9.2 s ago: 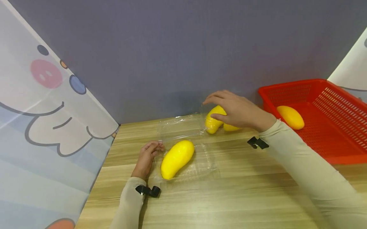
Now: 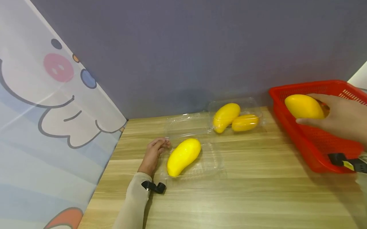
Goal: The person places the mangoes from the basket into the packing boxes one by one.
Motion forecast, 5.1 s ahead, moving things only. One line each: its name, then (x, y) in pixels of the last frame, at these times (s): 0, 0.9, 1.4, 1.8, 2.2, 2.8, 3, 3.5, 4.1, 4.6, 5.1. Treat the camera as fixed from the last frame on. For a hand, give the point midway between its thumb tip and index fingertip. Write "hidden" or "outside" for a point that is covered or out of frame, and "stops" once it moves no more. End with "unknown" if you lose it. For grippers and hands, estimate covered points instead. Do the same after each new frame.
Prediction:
small orange-yellow mango: hidden (302, 111) (293, 115) (287, 118) (280, 121) (277, 123) (276, 123) (275, 124) (270, 127) (263, 130) (256, 134)

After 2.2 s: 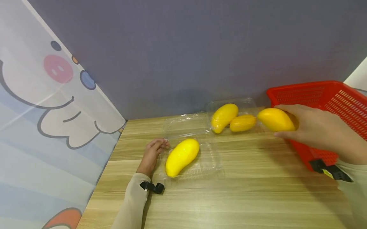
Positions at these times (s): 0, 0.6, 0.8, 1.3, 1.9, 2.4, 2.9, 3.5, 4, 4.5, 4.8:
small orange-yellow mango: (276, 121) (273, 122) (273, 123) (271, 124) (267, 127) (259, 130) (253, 133) (250, 135) (250, 137) (243, 138) (238, 142)
right hand: (278, 122) (273, 124) (273, 124) (272, 124) (267, 127) (258, 131) (256, 136) (254, 138) (252, 139) (246, 142) (240, 145)

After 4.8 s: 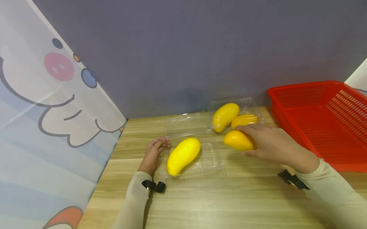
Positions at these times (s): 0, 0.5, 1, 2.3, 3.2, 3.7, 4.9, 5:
small orange-yellow mango: (240, 141) (238, 145) (235, 146) (227, 150) (220, 153) (217, 155) (206, 161) (206, 161)
right hand: (242, 144) (239, 147) (236, 149) (229, 152) (220, 155) (215, 158) (205, 163) (205, 163)

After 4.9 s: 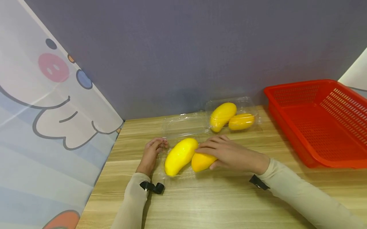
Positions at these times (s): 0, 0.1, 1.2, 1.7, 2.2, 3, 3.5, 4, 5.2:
right hand: (203, 163) (203, 163) (200, 163) (202, 161) (205, 157) (203, 156) (203, 156) (203, 156) (212, 138)

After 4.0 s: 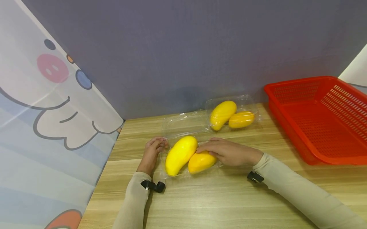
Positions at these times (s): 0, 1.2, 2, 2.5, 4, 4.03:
right hand: (204, 154) (212, 137) (212, 136) (212, 135) (211, 121) (211, 121)

